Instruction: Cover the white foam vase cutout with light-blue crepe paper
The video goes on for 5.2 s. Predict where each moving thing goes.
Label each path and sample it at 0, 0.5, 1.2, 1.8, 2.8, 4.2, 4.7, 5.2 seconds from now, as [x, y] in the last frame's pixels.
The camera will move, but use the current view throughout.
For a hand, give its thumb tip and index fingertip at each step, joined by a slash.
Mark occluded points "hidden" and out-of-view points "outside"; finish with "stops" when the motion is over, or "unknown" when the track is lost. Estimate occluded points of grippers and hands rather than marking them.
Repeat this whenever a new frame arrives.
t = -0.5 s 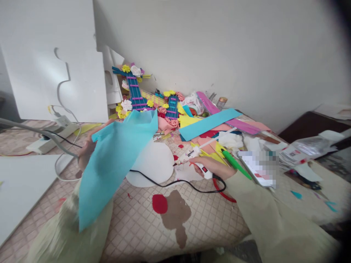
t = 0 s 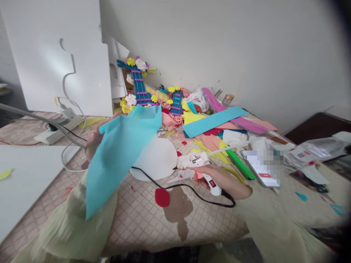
light-blue crepe paper sheet: hidden hidden [123, 149] [123, 149] [145, 166] [152, 166] [152, 167] [149, 168]
white hot glue gun: [199, 164] [191, 170] [197, 165] [209, 157] hidden hidden hidden [211, 163]
right hand: [194, 167]/[198, 185] [185, 174]/[190, 189] [193, 170]/[199, 183] [204, 156]/[200, 165] [192, 138]/[183, 148] [178, 148]/[179, 145] [179, 150]/[181, 148] [232, 135]/[231, 138]

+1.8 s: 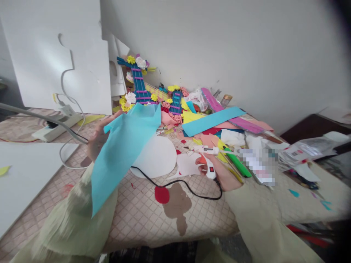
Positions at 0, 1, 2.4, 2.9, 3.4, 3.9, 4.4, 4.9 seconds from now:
light-blue crepe paper sheet: [124, 146] [148, 161] [152, 163] [152, 164] [149, 166] stops
thin wooden stick: hidden hidden hidden hidden hidden hidden [219, 134] [164, 137]
left hand: [98, 131]/[112, 120] [169, 161]/[181, 149] [155, 159]/[155, 145] [161, 155]/[161, 143] [159, 158]/[161, 145] [157, 160]/[160, 146] stops
right hand: [203, 154]/[199, 163] [192, 136]/[182, 146] [177, 147]/[179, 144] [178, 148]/[181, 146] [230, 133]/[229, 136] [231, 157]/[228, 156] [221, 141]/[221, 142] [168, 137]/[168, 135]

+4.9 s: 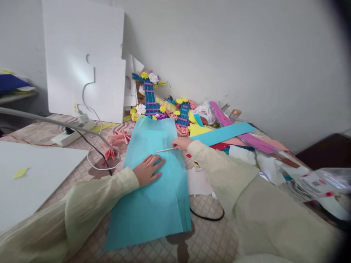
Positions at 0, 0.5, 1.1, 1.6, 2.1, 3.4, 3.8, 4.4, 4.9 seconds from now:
light-blue crepe paper sheet: [152, 181] [152, 181] [152, 181] [152, 181] [155, 178] hidden [151, 172] [139, 196] [144, 198]
thin wooden stick: [170, 149] [175, 153] [195, 137] [231, 230] [239, 239] [203, 221] [220, 225] [197, 203] [172, 204]
white foam vase cutout: [157, 168] [157, 168] [157, 168] [157, 168] [158, 168] hidden [159, 157] [148, 183] [150, 185]
left hand: [161, 174]/[166, 161] [161, 173]/[165, 163] [161, 173]/[164, 165] [133, 178]/[132, 165] [142, 167]/[138, 165] unknown
right hand: [174, 149]/[174, 147] [180, 153]/[180, 151] [198, 141]/[198, 141] [231, 235]/[223, 232] [242, 246]/[235, 241] [200, 212]/[196, 216] [222, 220]/[217, 218] [204, 210]/[201, 208] [171, 210]/[175, 219]

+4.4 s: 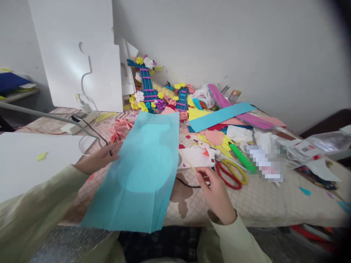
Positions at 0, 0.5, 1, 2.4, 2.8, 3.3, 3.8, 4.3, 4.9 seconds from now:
thin wooden stick: [193, 169] [172, 172] [177, 164] [180, 199] [177, 204] [165, 216] [182, 202] [177, 199] [172, 182]
left hand: [123, 156]/[122, 146] [157, 180]/[161, 161] [159, 182]/[162, 162] [156, 194]/[164, 164] [155, 182]/[164, 165] stops
right hand: [199, 173]/[196, 173] [171, 177]/[175, 184] [184, 175]/[185, 180] [194, 211]/[186, 203] [187, 221]/[180, 212] [178, 229]/[169, 220] [191, 218]/[184, 210] [188, 210]/[182, 203] [184, 193]/[178, 188]

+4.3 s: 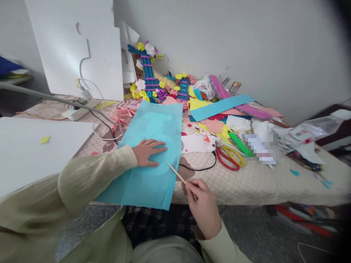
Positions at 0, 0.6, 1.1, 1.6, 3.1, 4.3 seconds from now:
thin wooden stick: [180, 178] [176, 163] [175, 148] [179, 143] [177, 183] [183, 176]
left hand: [158, 165]/[167, 150] [159, 166]/[166, 148] [159, 165]/[167, 151] [158, 165]/[166, 151] [159, 165]/[167, 151] [158, 177]/[166, 151]
right hand: [191, 186]/[185, 181] [187, 172]/[181, 169] [183, 155]/[178, 155] [184, 149]/[180, 152] [187, 197]/[178, 193] [192, 186]/[185, 183]

